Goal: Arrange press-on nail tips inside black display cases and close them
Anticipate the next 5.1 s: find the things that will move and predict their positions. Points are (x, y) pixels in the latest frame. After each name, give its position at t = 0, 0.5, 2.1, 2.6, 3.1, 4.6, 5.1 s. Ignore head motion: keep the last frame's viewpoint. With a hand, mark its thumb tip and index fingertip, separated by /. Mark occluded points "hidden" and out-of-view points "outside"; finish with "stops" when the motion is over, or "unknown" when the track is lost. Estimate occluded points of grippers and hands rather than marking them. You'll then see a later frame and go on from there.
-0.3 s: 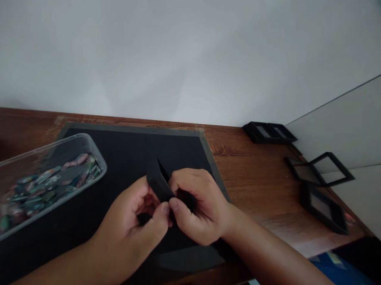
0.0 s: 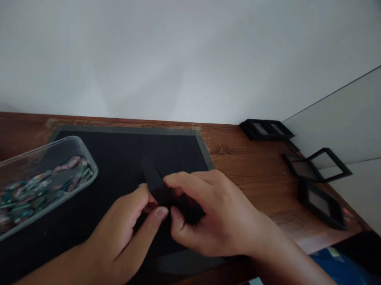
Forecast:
black hinged display case: (164, 190) (157, 182) (176, 161) (184, 149) (171, 165) (171, 167) (173, 158)
small press-on nail tip: hidden hidden hidden (141, 187) hidden (144, 179) (150, 184)
left hand: (163, 206)/(178, 193) (161, 203)/(169, 209) (152, 186)/(146, 195) (143, 186)/(144, 181) (144, 191)/(146, 196) (147, 180)/(143, 177) (150, 183)/(145, 165)
right hand: (176, 203)/(163, 192) (177, 199)/(163, 194) (202, 147)/(193, 131) (203, 133)/(198, 126) (189, 142)/(179, 135) (178, 156)/(175, 135) (155, 190)/(148, 174)

